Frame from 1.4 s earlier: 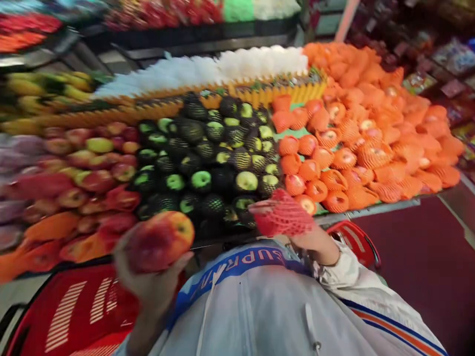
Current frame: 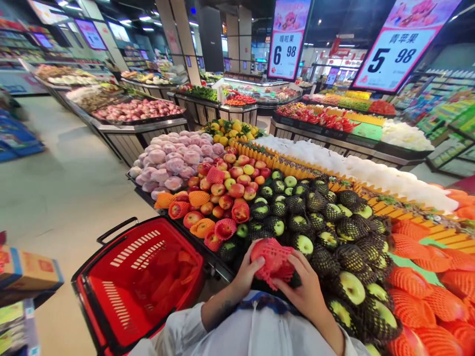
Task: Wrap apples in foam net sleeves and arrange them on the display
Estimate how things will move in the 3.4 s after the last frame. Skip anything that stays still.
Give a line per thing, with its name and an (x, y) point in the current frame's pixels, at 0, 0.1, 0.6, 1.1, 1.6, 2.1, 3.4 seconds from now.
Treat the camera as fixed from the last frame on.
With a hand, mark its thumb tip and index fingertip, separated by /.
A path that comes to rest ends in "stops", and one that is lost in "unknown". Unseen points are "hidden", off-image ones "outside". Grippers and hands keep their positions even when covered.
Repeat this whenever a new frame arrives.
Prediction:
red-yellow apple: (269, 260) (270, 261) (278, 257) (288, 253) (280, 260) (290, 260) (288, 256)
pink foam net sleeve: (276, 262) (277, 264) (284, 257) (288, 251) (280, 259) (290, 259) (287, 254)
left hand: (262, 257)/(264, 242) (266, 265)/(267, 245) (276, 264)/(277, 240) (279, 261)/(273, 263) (272, 259)/(257, 251) (278, 285)/(273, 266) (276, 268)/(269, 254)
right hand: (275, 277)/(280, 257) (273, 278)/(282, 255) (276, 270)/(284, 253) (281, 264)/(288, 252) (277, 273)/(276, 259) (282, 270)/(294, 259) (296, 256)/(290, 250)

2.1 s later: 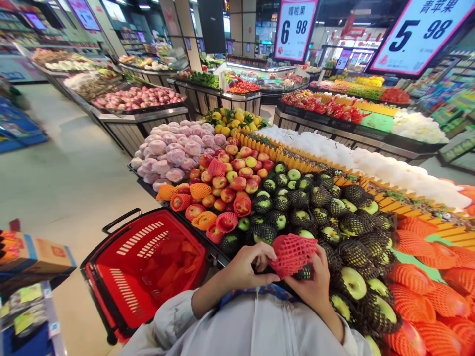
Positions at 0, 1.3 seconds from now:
left hand: (280, 280)/(274, 261) (278, 262)/(271, 248)
right hand: (284, 265)/(297, 254) (298, 250)/(292, 245)

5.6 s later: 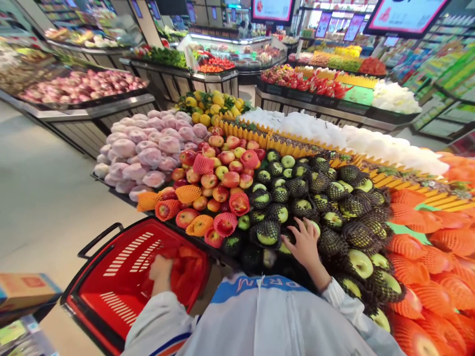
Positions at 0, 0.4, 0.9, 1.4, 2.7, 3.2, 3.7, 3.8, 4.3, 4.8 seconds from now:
orange foam net sleeve: hidden (198, 215) (275, 230) (273, 231) (290, 229) (290, 230) stops
red apple: (231, 179) (231, 179) (231, 179) (231, 179) (231, 179) (231, 179) (228, 180) (228, 182) (262, 202) (279, 225)
left hand: (175, 252)/(168, 255) (201, 224)/(192, 223) (270, 235)/(266, 226) (261, 225)/(259, 226) (238, 183)/(233, 173) (236, 184)/(228, 174) (236, 180)/(224, 176) (235, 178)/(225, 178) (251, 194)/(265, 199) (285, 230)/(280, 212)
right hand: (284, 234)/(287, 229) (284, 233)/(281, 231) (284, 231)/(278, 229) (279, 238)/(288, 238) (289, 232)/(285, 212) unknown

